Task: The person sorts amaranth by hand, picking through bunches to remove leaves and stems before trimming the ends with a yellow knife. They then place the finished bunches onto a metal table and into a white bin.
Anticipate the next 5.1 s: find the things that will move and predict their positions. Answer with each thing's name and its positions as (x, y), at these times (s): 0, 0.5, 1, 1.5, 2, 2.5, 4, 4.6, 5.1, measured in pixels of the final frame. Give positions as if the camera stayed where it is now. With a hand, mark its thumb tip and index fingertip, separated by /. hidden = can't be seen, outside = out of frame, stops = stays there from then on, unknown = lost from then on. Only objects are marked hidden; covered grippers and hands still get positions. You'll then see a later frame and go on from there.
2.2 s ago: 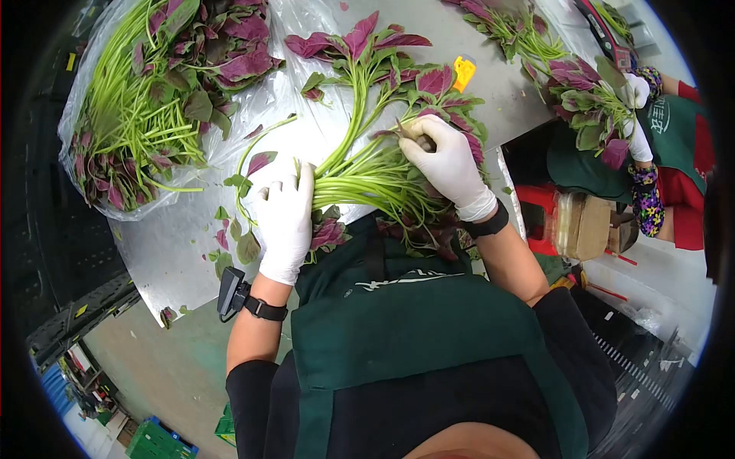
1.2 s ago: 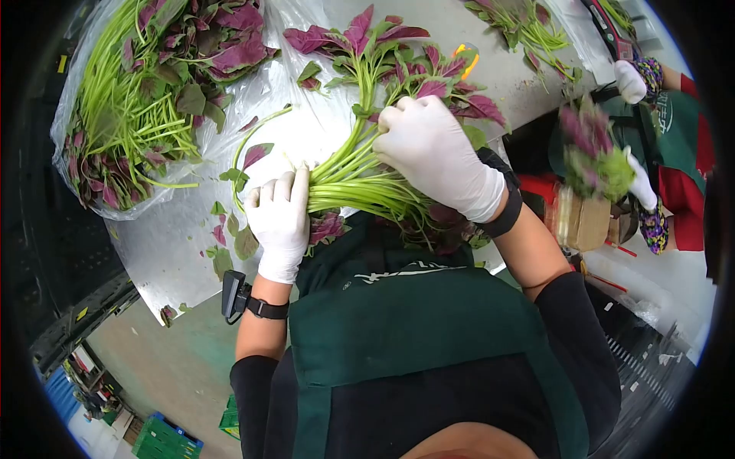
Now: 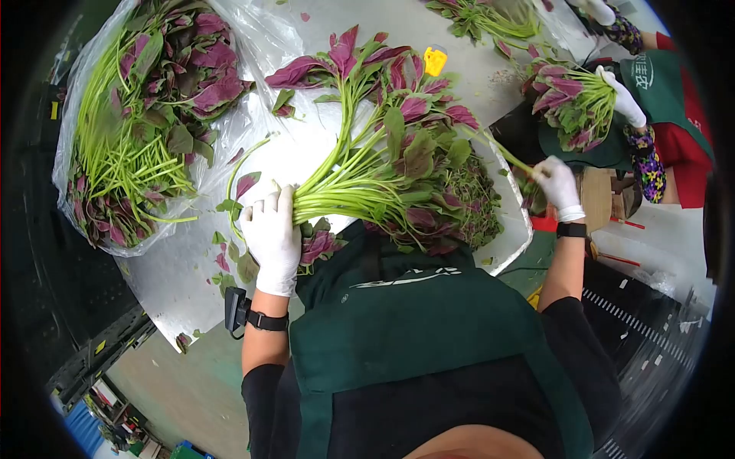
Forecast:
bunch of red amaranth: (379, 161) (383, 158) (385, 161) (376, 160) (371, 163) (366, 158) (354, 166) (373, 158) (375, 163)
single amaranth stem: (505, 155) (488, 206) hidden hidden hidden hidden hidden hidden hidden
left hand: (282, 219)/(288, 184) (281, 215)/(283, 183) (284, 230)/(287, 192) (289, 233)/(291, 200) stops
right hand: (535, 174)/(537, 174) (505, 210)/(508, 206) (506, 178)/(508, 172) (431, 192)/(434, 185) (506, 176)/(507, 161) (410, 188)/(410, 180) (397, 194)/(395, 178) (492, 133)/(484, 122) (482, 191)/(483, 176)

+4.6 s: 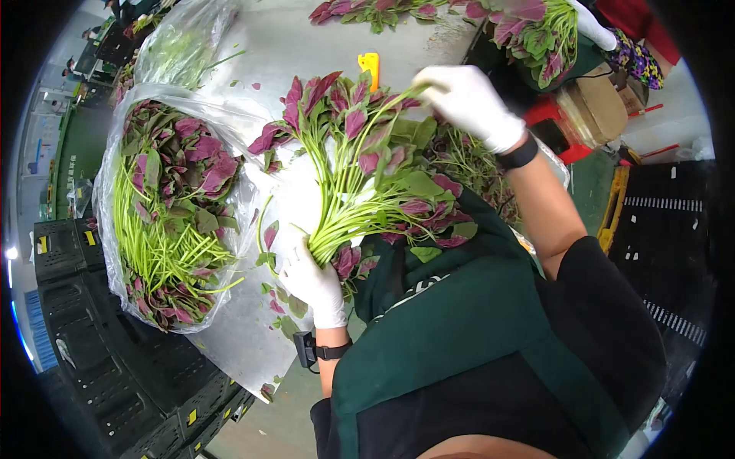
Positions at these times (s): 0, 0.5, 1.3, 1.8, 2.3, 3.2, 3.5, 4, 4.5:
bunch of red amaranth: (358, 170) (364, 173) (360, 177) (352, 173) (347, 181) (350, 176) (352, 177) (346, 189) (347, 173)
right hand: (426, 93)/(417, 89) (452, 148)/(444, 135) (509, 124)/(513, 114) (386, 202)/(386, 185) (363, 174)/(362, 168) (392, 197)/(388, 188) (387, 184)/(387, 177) (318, 173)/(311, 173) (361, 193)/(353, 186)

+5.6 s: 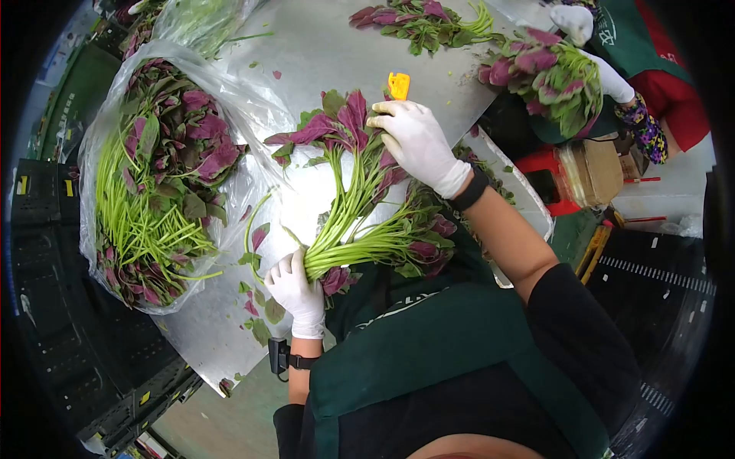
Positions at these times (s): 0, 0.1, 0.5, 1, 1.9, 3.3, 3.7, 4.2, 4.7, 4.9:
bunch of red amaranth: (362, 195) (361, 191) (365, 201) (372, 198) (369, 203) (373, 202) (366, 205) (365, 203) (409, 107) (301, 68)
left hand: (310, 266)/(301, 248) (309, 265)/(301, 247) (308, 267)/(300, 247) (307, 267)/(300, 247) (310, 266)/(300, 246) (309, 267)/(300, 247) (307, 268)/(300, 247) (307, 270)/(301, 248) (241, 191)/(237, 164) (341, 240)/(343, 231)
right hand: (386, 135)/(379, 127) (386, 138)/(382, 133) (427, 209)/(430, 204) (433, 228)/(440, 224) (382, 186)/(384, 172) (495, 136)/(501, 137) (348, 150)/(342, 143) (403, 101)/(406, 96) (510, 148)/(512, 145) (502, 157)/(505, 154)

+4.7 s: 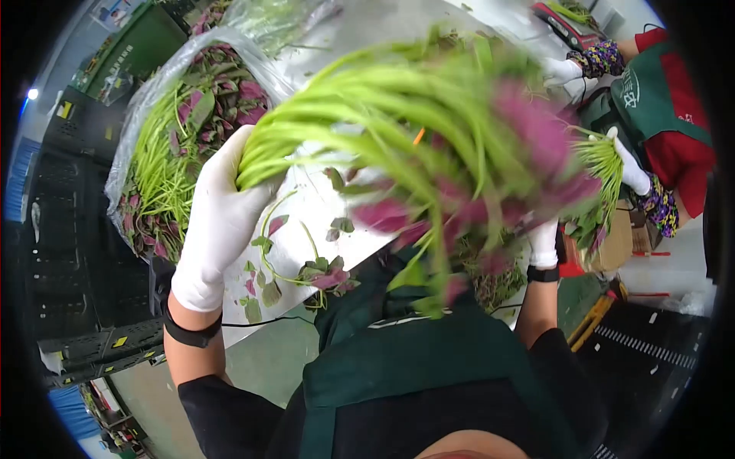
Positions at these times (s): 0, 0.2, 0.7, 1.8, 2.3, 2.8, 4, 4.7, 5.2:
bunch of red amaranth: (425, 138) (350, 90) (364, 192) (352, 193) (352, 196) (344, 198) (349, 191) (343, 199) (343, 199)
left hand: (283, 171)/(285, 150) (350, 235)/(353, 230) (369, 278)/(376, 269) (371, 276)/(376, 270) stops
right hand: (521, 197)/(524, 195) (511, 204)/(514, 202) (489, 235)/(490, 232) (427, 157)/(424, 157) (529, 192)/(527, 192) (379, 215)/(376, 190) (369, 247)/(368, 239) (439, 237)/(438, 227) (403, 222)/(404, 214)

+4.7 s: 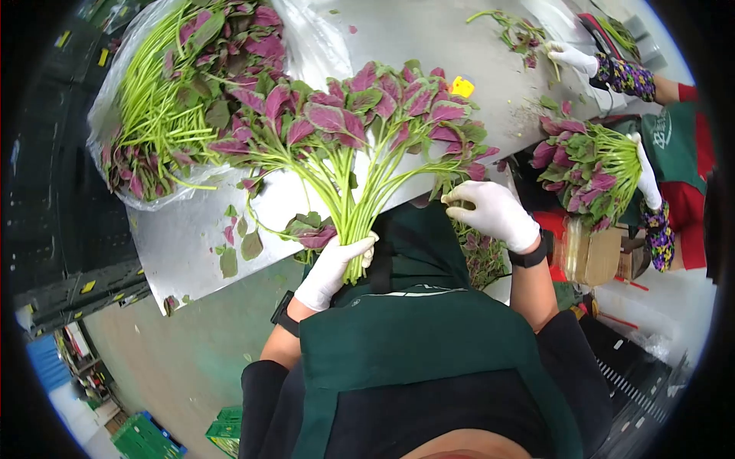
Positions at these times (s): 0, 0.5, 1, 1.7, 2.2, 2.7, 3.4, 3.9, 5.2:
bunch of red amaranth: (350, 149) (350, 148) (349, 149) (348, 150) (339, 156) (350, 155) (310, 116) (420, 109) (350, 175)
right hand: (450, 212)/(449, 201) (417, 187)/(419, 178) (396, 164)/(396, 156) (412, 163)/(410, 159) (483, 151)/(472, 156) (402, 208)/(408, 223) (391, 229)/(388, 235) (455, 186)/(409, 192) (403, 279)/(391, 273)

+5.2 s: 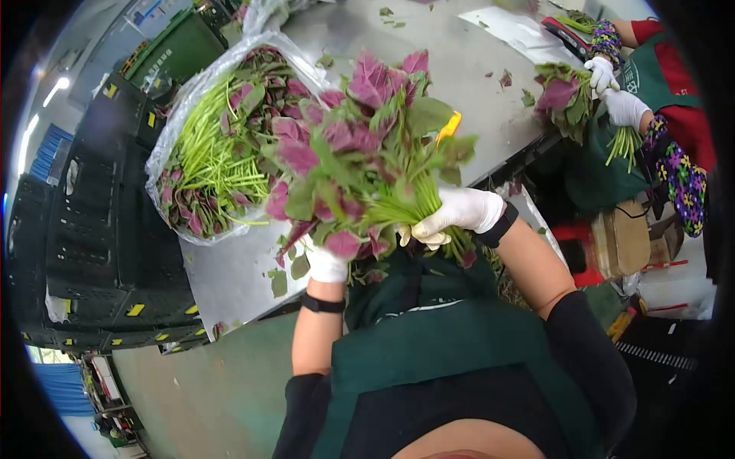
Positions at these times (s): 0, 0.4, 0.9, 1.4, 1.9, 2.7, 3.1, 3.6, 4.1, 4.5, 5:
bunch of red amaranth: (367, 166) (379, 197) (393, 198) (429, 195) (439, 185) (447, 174) (446, 162) (498, 156) (495, 149) (480, 151) (465, 153)
left hand: (354, 210)/(365, 188) (350, 202)/(377, 187) (354, 202)/(384, 189) (325, 170)/(320, 154) (388, 195)/(385, 188) (378, 200)/(377, 196) (441, 187)/(447, 177) (416, 192)/(422, 181) (493, 151)/(500, 139) (473, 134)/(473, 123) (398, 177)/(396, 168)
right hand: (415, 234)/(408, 237) (429, 259)/(434, 260) (437, 253)/(440, 256) (459, 246)/(448, 238) (456, 241)/(449, 236) (453, 230)/(455, 238) (446, 224)/(450, 228) (489, 203)/(487, 213) (487, 211)/(487, 214) (474, 222)/(470, 211) (476, 214)/(483, 207)

